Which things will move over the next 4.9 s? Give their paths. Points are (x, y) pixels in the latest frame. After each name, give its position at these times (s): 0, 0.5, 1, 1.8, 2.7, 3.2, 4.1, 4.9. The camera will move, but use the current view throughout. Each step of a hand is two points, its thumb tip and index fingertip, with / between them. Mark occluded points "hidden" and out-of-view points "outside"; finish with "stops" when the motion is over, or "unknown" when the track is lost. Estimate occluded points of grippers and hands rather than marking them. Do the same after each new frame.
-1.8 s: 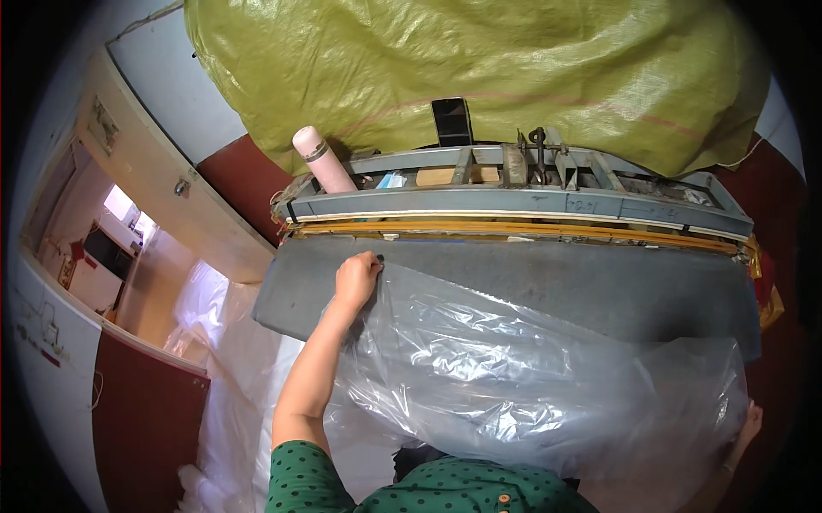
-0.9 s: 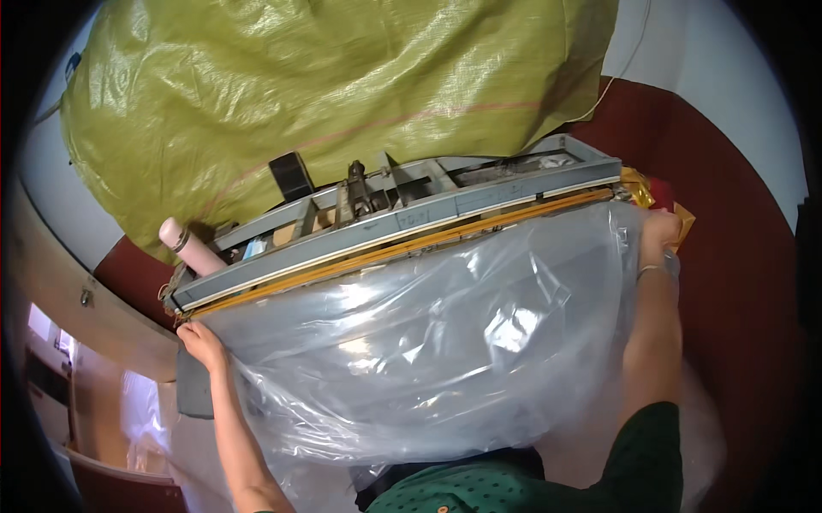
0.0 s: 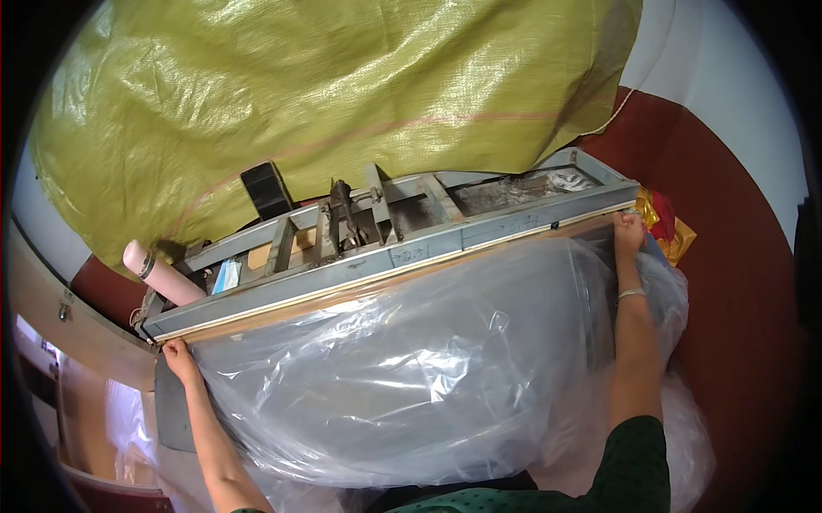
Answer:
clear plastic sheet: (417, 372) (365, 380) outside (453, 391) (564, 412) (653, 416) (637, 465) (637, 465)
left hand: (176, 336)/(178, 343) (169, 350)/(173, 349) (150, 379)/(154, 382) (171, 404)/(177, 410) (182, 407)/(185, 410) (188, 437)/(191, 437) (229, 481)/(229, 479) outside
right hand: (616, 212)/(622, 217) (625, 213)/(628, 212) (643, 223)/(642, 223) (595, 417)/(592, 393) (694, 412)/(693, 414) (737, 325)/(745, 310) (486, 431)/(480, 417) (362, 498)/(366, 490)

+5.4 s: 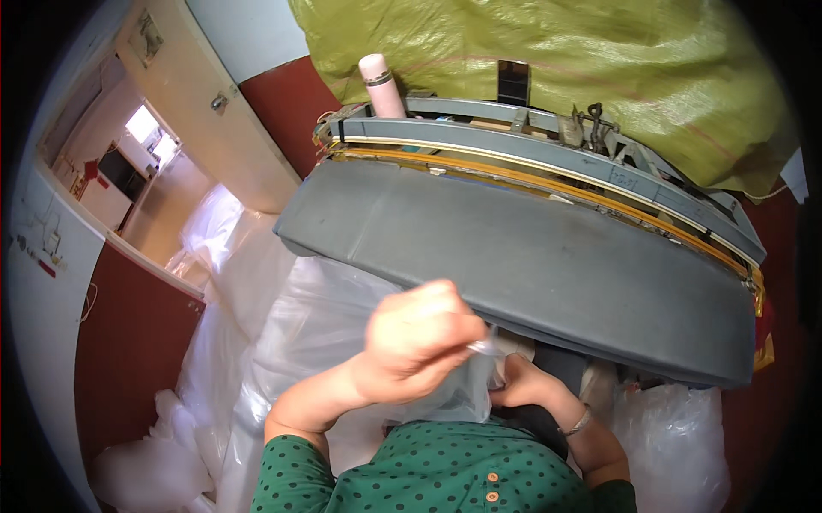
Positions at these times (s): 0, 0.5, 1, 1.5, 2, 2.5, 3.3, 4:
clear plastic sheet: (353, 353) (556, 395) (493, 316) (552, 276) (548, 290) (555, 288) (516, 265) (433, 287)
left hand: (478, 345)/(480, 339) (449, 381)/(443, 368) (235, 144)/(233, 147) (338, 197)/(325, 184) (303, 197)/(294, 190) (318, 204)/(307, 192) (298, 196)/(292, 203) (268, 379)/(251, 371)

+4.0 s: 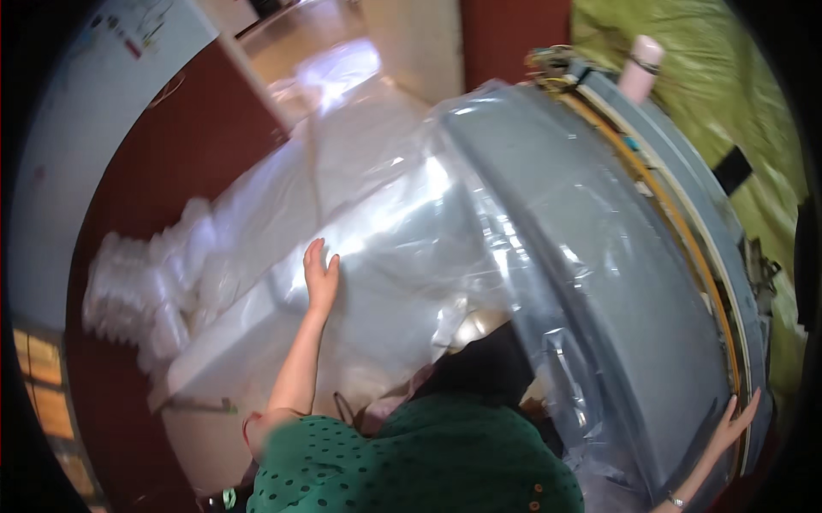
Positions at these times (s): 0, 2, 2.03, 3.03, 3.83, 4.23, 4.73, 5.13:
clear plastic sheet: (578, 289) (432, 241) (432, 241) (432, 241) (432, 241) (432, 241) (657, 380) (651, 374)
clear plastic sheet: (360, 289) (459, 310) (464, 308) (628, 497) (628, 399) (625, 382) (621, 373) (611, 365)
left hand: (334, 258)/(321, 240) (651, 185)/(639, 188) (650, 135)/(639, 146) (637, 400)/(632, 389) (573, 166)/(572, 170) (537, 136)/(542, 134) (510, 120)/(511, 115) (497, 116)/(497, 110)
right hand: (741, 398)/(760, 388) (560, 383)/(561, 373) (566, 386)/(566, 378) unknown

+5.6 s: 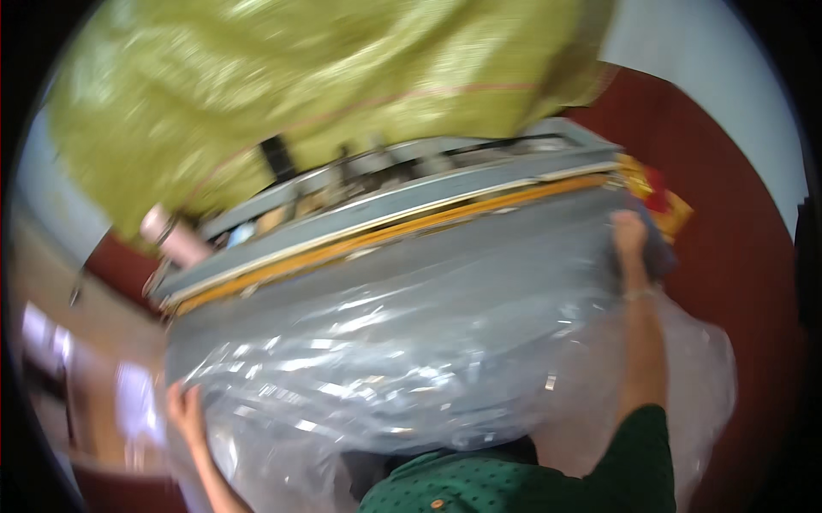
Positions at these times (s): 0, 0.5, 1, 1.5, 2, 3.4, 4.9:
clear plastic sheet: (405, 346) (355, 391) (362, 377) (380, 375) (387, 363) (381, 336) (383, 391)
clear plastic sheet: (405, 385) (282, 412) (369, 387) (383, 380) (389, 369) (383, 348) (387, 410)
left hand: (185, 400)/(178, 395) (79, 386)/(74, 384) (225, 379)/(212, 361) (229, 339)/(220, 333) (169, 324)/(174, 326) (190, 316)/(190, 313) (145, 352)/(137, 351)
right hand: (610, 213)/(612, 216) (623, 208)/(628, 209) (650, 222)/(654, 223) (665, 225)/(664, 228) (652, 205)/(654, 202) (595, 171)/(600, 166) (659, 220)/(662, 222)

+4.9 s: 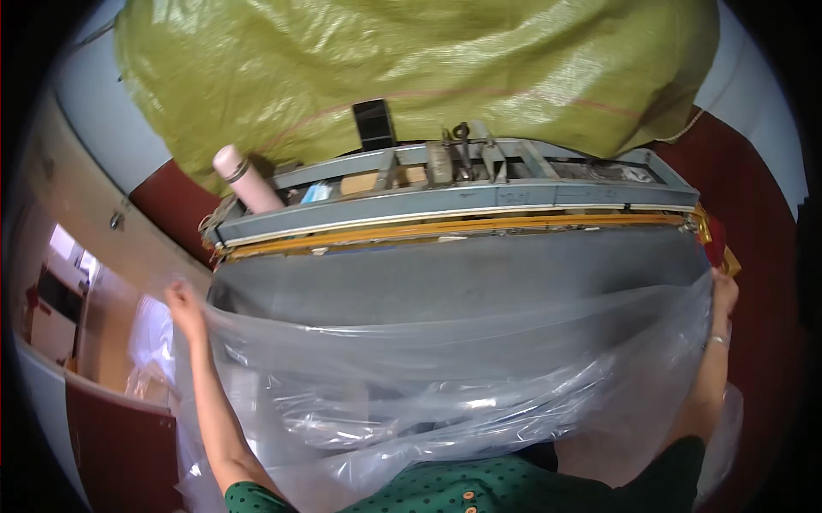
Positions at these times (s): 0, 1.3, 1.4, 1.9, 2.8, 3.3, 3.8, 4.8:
clear plastic sheet: (450, 378) (451, 364) (446, 372) (432, 359) (439, 364) (442, 374) (481, 349) (487, 318)
clear plastic sheet: (450, 398) (490, 420) (464, 415) (433, 365) (441, 371) (450, 379) (480, 356) (485, 324)
left hand: (188, 289)/(178, 285) (304, 435)/(303, 433) (212, 413)/(211, 412) (291, 327)/(280, 300) (302, 315)/(297, 300) (298, 295)/(291, 293) (237, 261)/(243, 265) (237, 261)/(234, 261)
right hand: (716, 272)/(718, 274) (700, 270)/(703, 274) (694, 263)/(699, 267) (701, 267)/(707, 265) (715, 282)/(712, 286) (734, 289)/(729, 291) (722, 252)/(718, 252) (674, 222)/(676, 223)

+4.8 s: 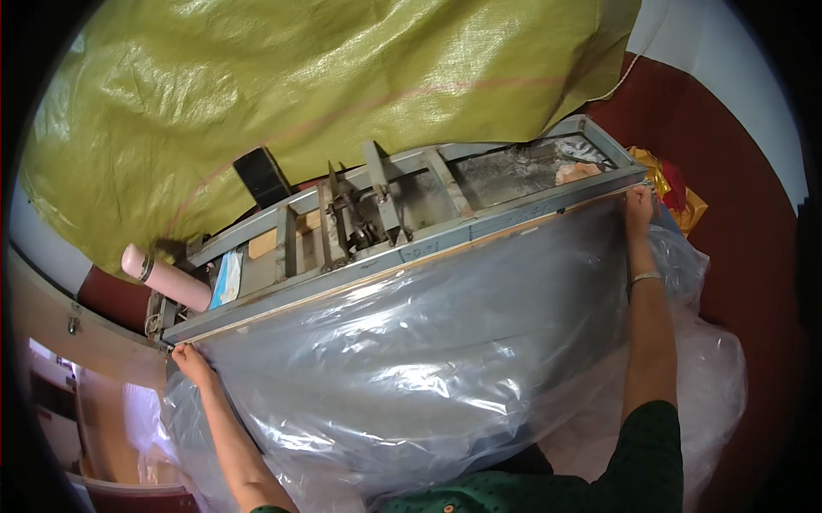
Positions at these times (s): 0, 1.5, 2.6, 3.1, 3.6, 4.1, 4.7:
clear plastic sheet: (430, 359) (447, 445) (441, 412) (492, 386) (470, 420) (428, 412) (434, 408)
clear plastic sheet: (430, 366) (463, 445) (463, 438) (529, 407) (496, 429) (470, 404) (469, 401)
left hand: (185, 347)/(183, 347) (317, 489)/(316, 482) (192, 359)/(185, 358) (615, 346)/(607, 340) (293, 484)/(294, 467) (309, 425)/(291, 401) (277, 377)/(270, 380)
right hand: (628, 187)/(630, 188) (660, 251)/(663, 252) (669, 237)/(675, 246) (667, 235)/(672, 240) (663, 232)/(668, 237) (671, 229)/(676, 222) (676, 225)/(677, 228)

